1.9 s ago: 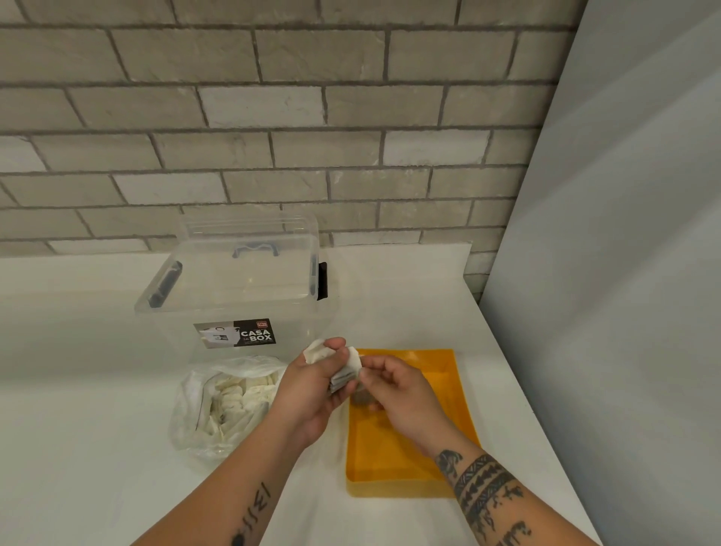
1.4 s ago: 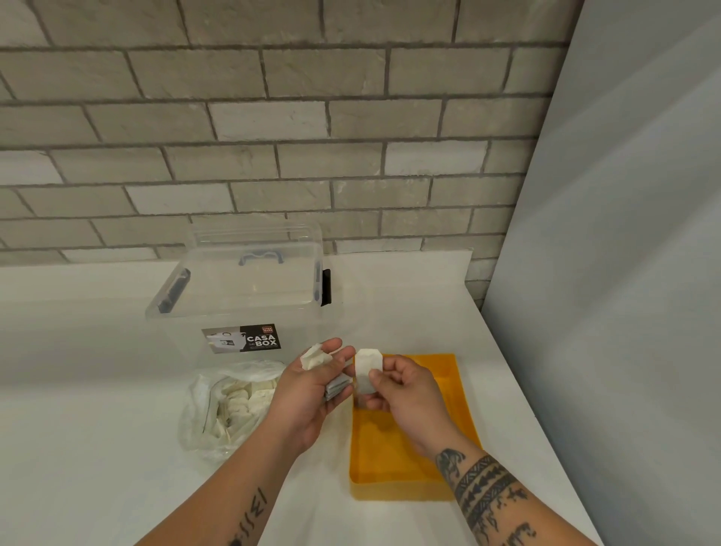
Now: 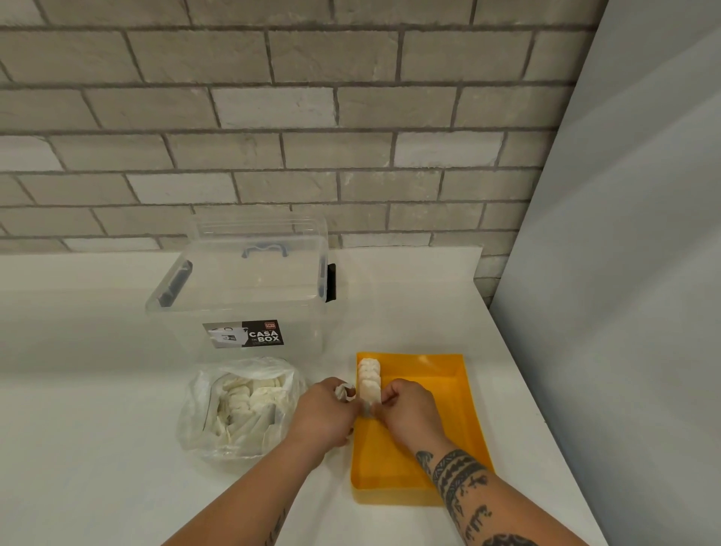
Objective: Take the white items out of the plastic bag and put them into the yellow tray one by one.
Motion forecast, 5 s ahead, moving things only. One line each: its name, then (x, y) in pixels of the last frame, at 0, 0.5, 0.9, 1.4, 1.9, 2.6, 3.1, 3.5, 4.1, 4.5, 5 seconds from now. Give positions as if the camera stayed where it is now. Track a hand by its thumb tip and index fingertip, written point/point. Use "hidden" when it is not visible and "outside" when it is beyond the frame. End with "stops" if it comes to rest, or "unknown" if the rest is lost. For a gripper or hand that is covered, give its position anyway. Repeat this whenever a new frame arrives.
bunch of white tea bags: (344, 392) (342, 393) (336, 380) (346, 358) (336, 365) (344, 399) (341, 401) (332, 393) (360, 370) (352, 363) (339, 389)
white tea bag: hidden hidden hidden (367, 364) (371, 373) (370, 403) stops
white tea bag: hidden hidden hidden hidden hidden hidden hidden hidden (375, 376) (375, 366) (387, 392)
left hand: (358, 400)/(356, 394) (359, 398)/(355, 394) (355, 366)/(352, 376) (364, 358)/(366, 339) (361, 360)/(358, 355) (358, 408)/(353, 416) (364, 407)/(355, 416) (359, 384)/(344, 394) (375, 382)/(378, 365) (372, 372)/(368, 355) (354, 387)/(353, 390)
right hand: (370, 408)/(379, 407) (367, 414)/(384, 396) (378, 391)/(388, 384) (365, 369)/(372, 355) (376, 370)/(378, 367) (369, 411)/(378, 408) (365, 419)/(382, 406) (376, 396)/(388, 389) (378, 369)/(382, 368) (378, 366)/(380, 364) (388, 391)/(397, 393)

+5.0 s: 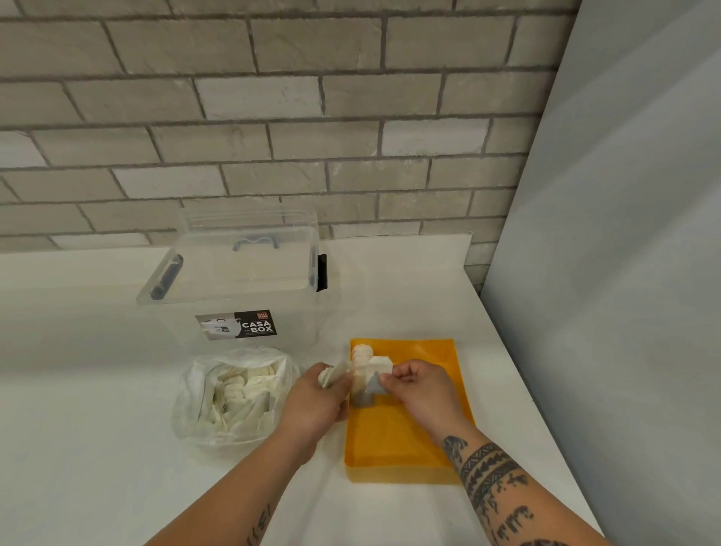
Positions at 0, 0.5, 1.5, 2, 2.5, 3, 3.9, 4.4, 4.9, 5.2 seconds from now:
bunch of white tea bags: (332, 375) (336, 388) (347, 359) (335, 345) (332, 349) (335, 379) (334, 379) (334, 371) (352, 352) (344, 343)
white tea bag: (379, 375) (362, 401) (364, 400) (364, 400) (364, 400) hidden hidden hidden hidden hidden
white tea bag: hidden hidden (357, 353) (372, 349) (372, 351) (365, 405) stops
left hand: (347, 372)/(346, 375) (353, 384)/(349, 389) (376, 359)/(374, 359) (365, 343)/(365, 342) (356, 343)/(359, 346) (350, 383)/(349, 381) (352, 383)/(348, 383) (333, 328)/(341, 348) (367, 335)/(373, 337) (368, 341)/(363, 329)
right hand: (380, 375)/(389, 377) (359, 399)/(374, 402) (367, 345)/(361, 343) (373, 335)/(373, 332) (374, 344)/(375, 351) (365, 402)/(367, 399) (354, 424)/(375, 417) (374, 372)/(378, 371) (363, 344)/(362, 347) (368, 340)/(368, 332)

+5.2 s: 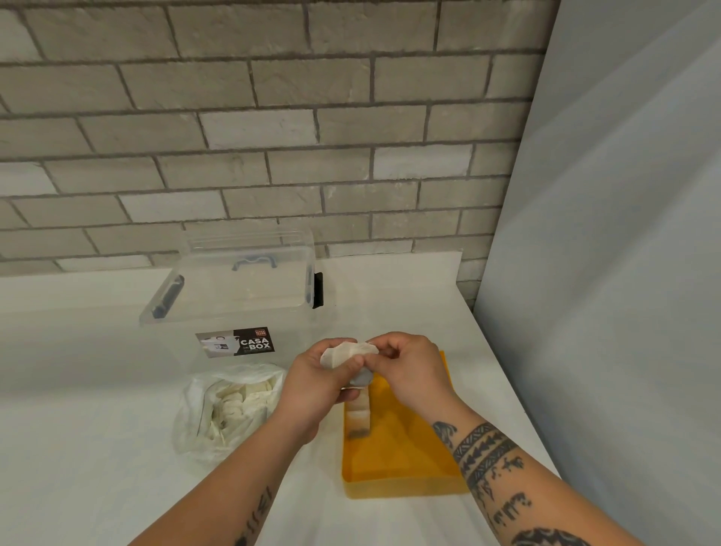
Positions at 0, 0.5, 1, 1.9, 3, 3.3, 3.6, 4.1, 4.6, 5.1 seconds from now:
bunch of white tea bags: (339, 357) (318, 371) (325, 404) (324, 403) (332, 371) hidden hidden hidden hidden hidden
white tea bag: (363, 361) (371, 381) (360, 428) (356, 428) (358, 429) (358, 429) hidden hidden hidden hidden
white tea bag: hidden hidden hidden hidden (366, 376) (382, 393) (362, 437) stops
white tea bag: hidden hidden hidden hidden (332, 371) (329, 386) (334, 403) (332, 403) (327, 391) (348, 372)
left hand: (362, 355)/(357, 343) (333, 369)/(339, 365) (345, 406)/(337, 406) (344, 407)/(337, 409) (360, 372)/(354, 371) (345, 384)/(343, 388) (343, 411)/(342, 406) (345, 411)/(341, 407) (340, 406)/(335, 380) (355, 376)/(352, 384)
right hand: (362, 353)/(361, 346) (371, 382)/(376, 384) (356, 434)/(370, 428) (348, 443)/(370, 429) (367, 377)/(373, 382) (381, 397)/(392, 401) (361, 442)/(376, 440) (352, 452)/(374, 436) (368, 400)/(376, 397) (358, 367)/(359, 375)

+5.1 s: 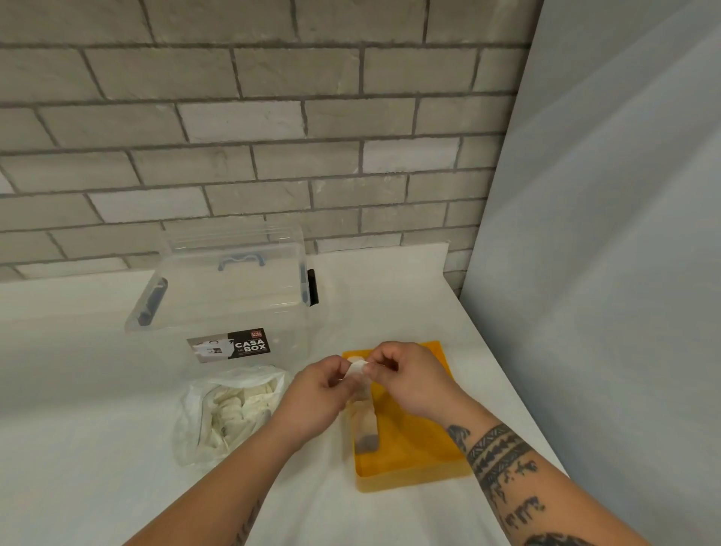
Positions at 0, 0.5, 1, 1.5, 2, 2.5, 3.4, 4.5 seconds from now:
white tea bag: (357, 370) (377, 431) (370, 441) (367, 439) (363, 443) hidden hidden hidden
bunch of white tea bags: hidden hidden hidden hidden hidden (232, 414) (226, 389) (175, 390)
left hand: (361, 374)/(358, 382) (355, 401)/(350, 389) (349, 413)/(347, 400) (349, 416)/(346, 402) (289, 364)/(296, 361) (212, 433)/(222, 419) (187, 358)/(218, 354) (192, 376)/(199, 368)
right hand: (364, 364)/(365, 372) (376, 424)/(383, 421) (370, 466)/(385, 440) (365, 462)/(379, 438) (336, 392)/(340, 387) (256, 421)/(233, 417) (222, 391)/(226, 391) (245, 426)/(240, 407)

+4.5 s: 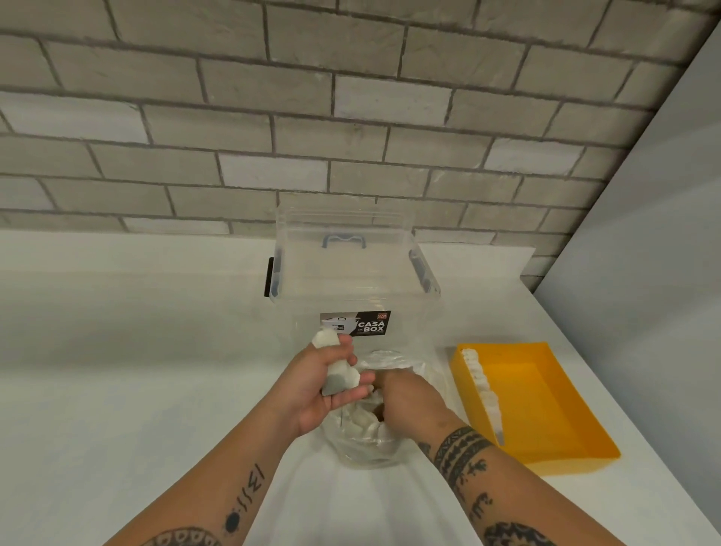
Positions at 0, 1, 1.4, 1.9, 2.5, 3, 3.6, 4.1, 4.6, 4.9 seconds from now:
bunch of white tea bags: (336, 362) (384, 363) (388, 385) (387, 366) (456, 355) (483, 363) (474, 364) (472, 374) stops
white tea bag: hidden hidden hidden hidden (491, 364) (527, 372) (543, 373) (527, 433) (521, 440) (512, 439)
left hand: (357, 350)/(354, 343) (366, 321)/(399, 350) (381, 329)/(420, 371) (405, 357)/(408, 355) (477, 350)/(469, 342) (506, 360)/(492, 347) (491, 358)/(476, 350) (483, 368)/(470, 360) stops
right hand: (381, 404)/(368, 385) (395, 354)/(398, 349) (389, 373)/(391, 358) (393, 369)/(410, 335) (474, 360)/(477, 347) (502, 360)/(502, 354) (517, 356)/(519, 356) (506, 429)/(508, 421) (501, 459)/(515, 444) (493, 451)/(498, 433)

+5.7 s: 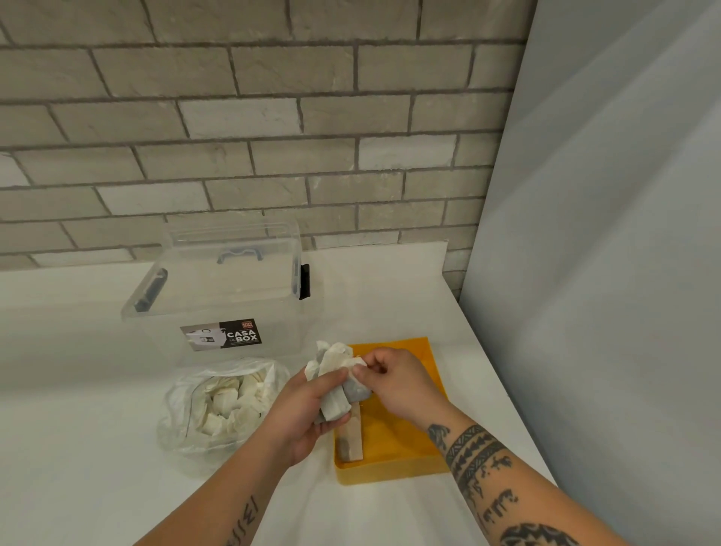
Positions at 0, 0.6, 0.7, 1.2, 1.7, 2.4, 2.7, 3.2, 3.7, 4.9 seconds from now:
bunch of white tea bags: (332, 378) (317, 375) (318, 375) (317, 377) (317, 378) (332, 374) (336, 375) (326, 355) (319, 336) (335, 347)
white tea bag: (356, 381) (363, 419) (355, 441) (349, 446) (348, 449) stops
white tea bag: hidden hidden hidden hidden hidden (344, 355) (353, 365) (349, 343) (340, 323) (350, 329)
left hand: (348, 370)/(346, 360) (332, 373)/(329, 363) (334, 375)/(331, 364) (331, 375)/(328, 362) (333, 378)/(330, 364) (348, 361)/(348, 359) (340, 348)/(348, 353) (344, 343)/(341, 337) (336, 323)/(333, 320) (347, 335)/(352, 333)
right hand: (353, 366)/(358, 375) (357, 417)/(364, 409) (353, 441)/(357, 428) (337, 464)/(351, 436) (334, 457)/(352, 429) (347, 352)/(349, 357) (356, 354)/(347, 358) (352, 340)/(358, 333) (350, 318)/(353, 309) (356, 321)/(355, 329)

